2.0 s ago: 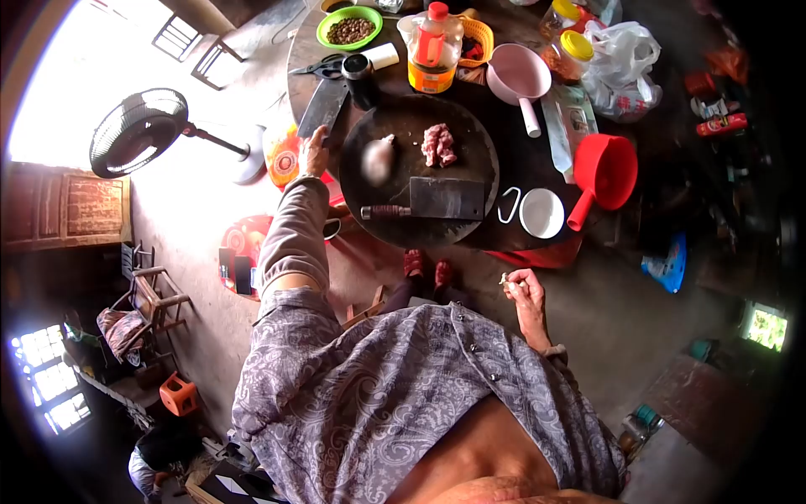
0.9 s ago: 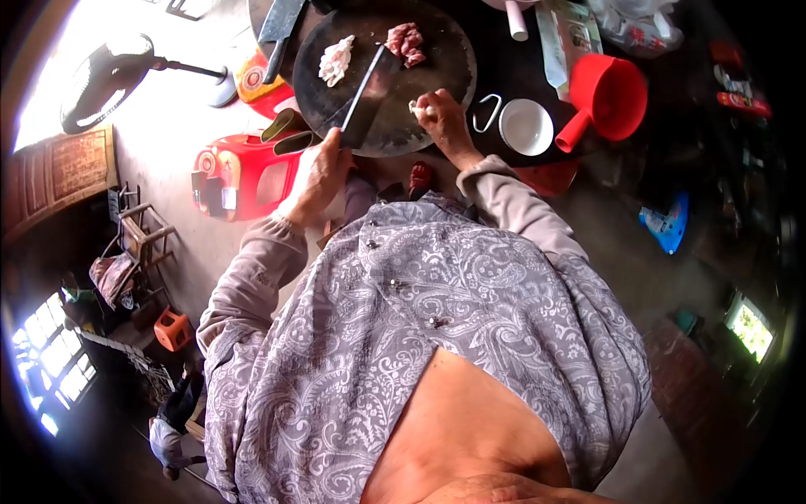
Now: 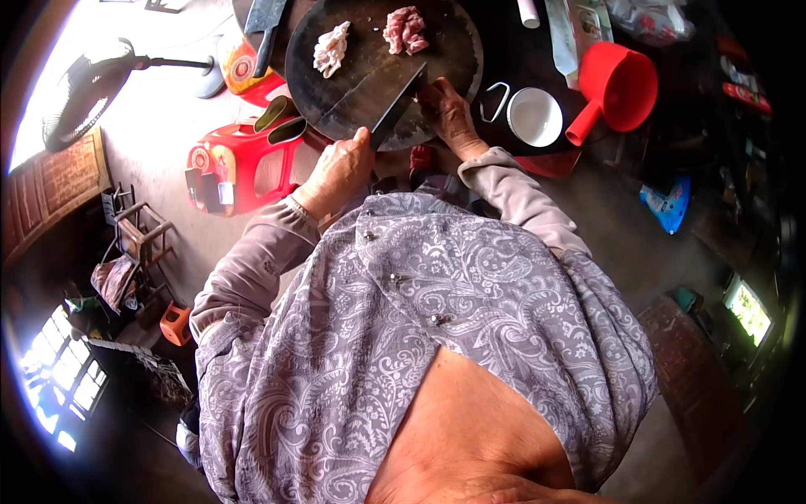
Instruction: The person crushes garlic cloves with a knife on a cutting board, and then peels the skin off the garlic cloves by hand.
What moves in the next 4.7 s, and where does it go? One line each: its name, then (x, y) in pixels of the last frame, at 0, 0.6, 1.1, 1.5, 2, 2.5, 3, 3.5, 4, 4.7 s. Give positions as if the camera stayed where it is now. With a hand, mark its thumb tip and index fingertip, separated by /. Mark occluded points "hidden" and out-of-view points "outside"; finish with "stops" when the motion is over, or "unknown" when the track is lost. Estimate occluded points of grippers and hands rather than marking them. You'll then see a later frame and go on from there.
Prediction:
steel cleaver with dark handle: (398, 105) (393, 108) (379, 104) (379, 104) (385, 115) (361, 81) (371, 78) (357, 74) (366, 77) (365, 80)
garlic clove: (421, 94) (426, 86) (430, 79) stops
garlic clove: hidden hidden hidden hidden (434, 95) (426, 105) (417, 116) (406, 129) (401, 127) (397, 138)
left hand: (368, 154)/(362, 144) (375, 159)/(364, 149) (368, 157)/(359, 150) (365, 154)/(357, 149) (368, 163)/(362, 158) (373, 152)/(344, 100) (388, 152)/(385, 137) (377, 131)/(379, 124) (399, 140)/(389, 131) (383, 144)/(384, 132)
right hand: (424, 103)/(419, 94) (424, 98)/(428, 94) (433, 78)/(437, 77) (405, 92)/(411, 85) (441, 89)/(433, 78) (411, 122)/(409, 101) (402, 152)/(394, 131) (406, 138)/(410, 116) (403, 144)/(403, 122) (399, 149)/(403, 138)

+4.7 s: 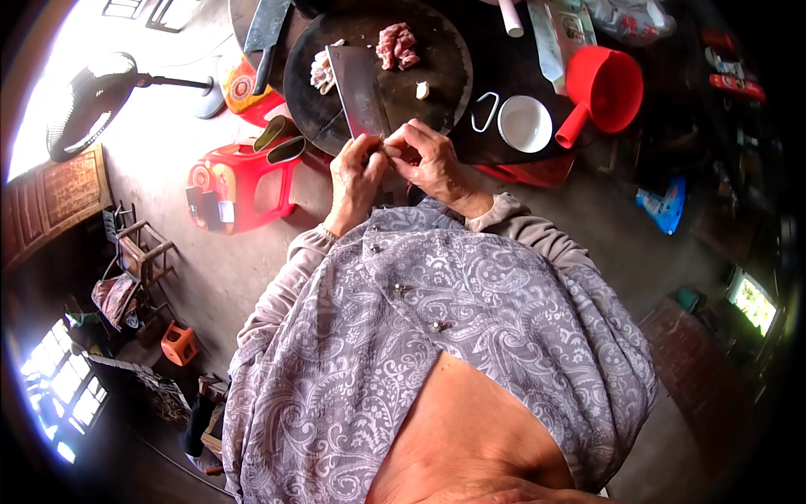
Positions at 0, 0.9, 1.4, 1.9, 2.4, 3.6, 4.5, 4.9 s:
steel cleaver with dark handle: (359, 92) (328, 85) (344, 64) (328, 90) (354, 120) (377, 115) (363, 116) (373, 126)
garlic clove: (392, 149) (445, 76) stops
garlic clove: hidden hidden hidden (413, 116) (389, 109) (400, 98) (408, 115) hidden
garlic clove: hidden hidden hidden (408, 90) hidden hidden (427, 103) (409, 108)
left hand: (378, 153)/(379, 142) (377, 130)/(377, 117) (386, 136)/(369, 103) (343, 157)/(330, 131) (347, 178)/(343, 162) (355, 169)/(350, 159) (352, 169)/(345, 162) (356, 177)/(351, 171)
right hand: (394, 157)/(396, 145) (402, 115)/(398, 114) (397, 118)/(390, 114) (409, 94)/(416, 94) (395, 113)/(394, 100) (396, 107)/(391, 102) (430, 98)/(434, 91) (407, 117)/(403, 106)

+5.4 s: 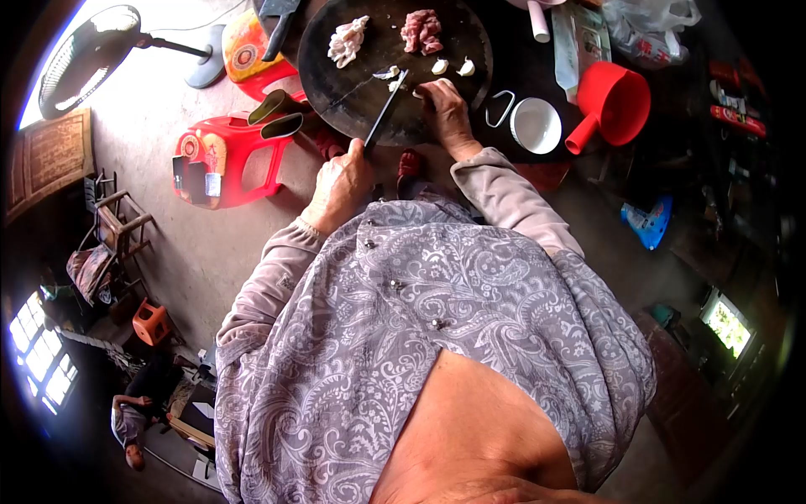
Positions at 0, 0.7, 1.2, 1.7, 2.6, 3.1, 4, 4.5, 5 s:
steel cleaver with dark handle: (387, 108) (388, 107) (385, 108) (393, 109) (381, 111) (376, 129) (321, 9) outside outside
garlic clove: hidden hidden (417, 97) (414, 94) (420, 94) (405, 105) (408, 107) (402, 97) (395, 81)
left hand: (362, 166)/(356, 155) (365, 165)/(357, 152) (365, 164)/(357, 153) (365, 166)/(360, 155) (363, 166)/(357, 151) (332, 159)/(342, 136) (295, 44)/(304, 21) (317, 27)/(325, 4) (385, 75)/(396, 81)
right hand: (422, 96)/(424, 90) (422, 93)/(423, 86) (423, 97)/(426, 90) (426, 95)/(425, 88) (420, 93)/(427, 86) (407, 104)/(402, 99) (410, 114)/(408, 106) (403, 105)/(402, 96) (398, 88)/(404, 72)

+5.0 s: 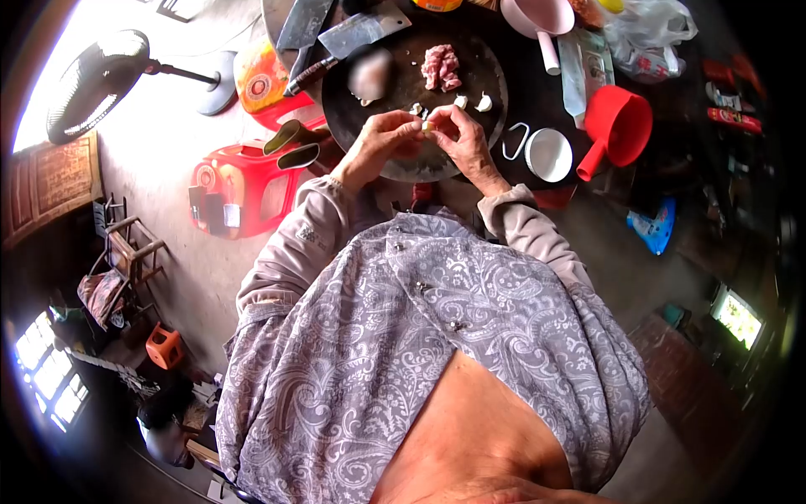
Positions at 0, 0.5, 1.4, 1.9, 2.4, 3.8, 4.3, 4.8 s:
garlic clove: (426, 126) (432, 145) (441, 148) (442, 140) (442, 144) (449, 134) (447, 134) (441, 138)
left hand: (417, 121)/(425, 125) (428, 146)/(429, 149) (435, 145)/(437, 148) (424, 143)/(424, 144) (438, 147)/(438, 147) (429, 141)/(439, 142) (446, 144)/(444, 141) (438, 141)/(438, 141)
right hand: (428, 131)/(433, 115) (440, 148)/(439, 140) (444, 153)/(441, 144) (451, 137)/(446, 132) (446, 147)/(445, 140) (460, 133)/(456, 127) (453, 141)/(450, 131) (448, 143)/(441, 135)

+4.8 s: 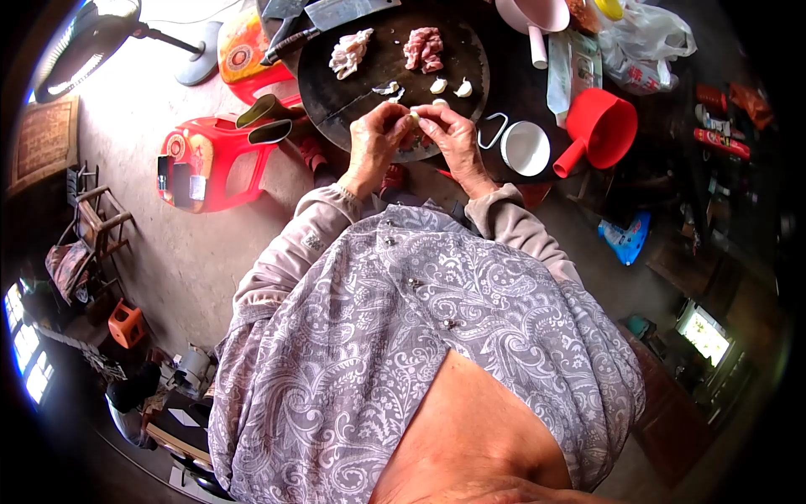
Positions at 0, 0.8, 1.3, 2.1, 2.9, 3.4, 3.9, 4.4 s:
left hand: (411, 117)/(411, 118) (409, 115)/(410, 116) (406, 120)/(407, 120) (389, 115)/(391, 116) (405, 121)/(406, 123) (409, 118)/(410, 119) (400, 119)/(404, 119) (405, 126)/(405, 121)

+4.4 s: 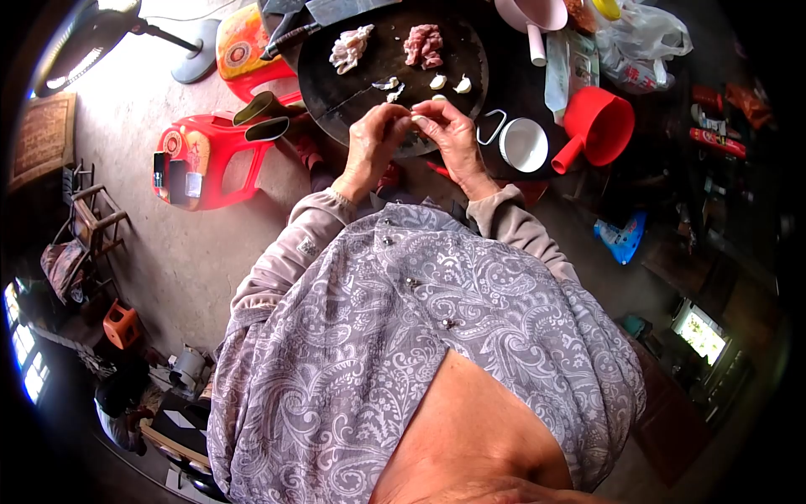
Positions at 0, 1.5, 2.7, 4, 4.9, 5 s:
garlic clove: (437, 82) (437, 82) (432, 78) (110, 242) (88, 322) (86, 322)
garlic clove: (414, 117) (456, 111) hidden hidden hidden hidden
left hand: (406, 119)/(406, 115) (391, 91)/(387, 83) (386, 98)/(394, 94) (112, 243)/(115, 239) (89, 323)/(91, 320) (88, 323)/(89, 320)
right hand: (417, 120)/(417, 110) (461, 103)/(456, 107) (426, 83)/(428, 74) (114, 238)/(110, 235) (90, 322)/(90, 317) (87, 322)/(89, 318)

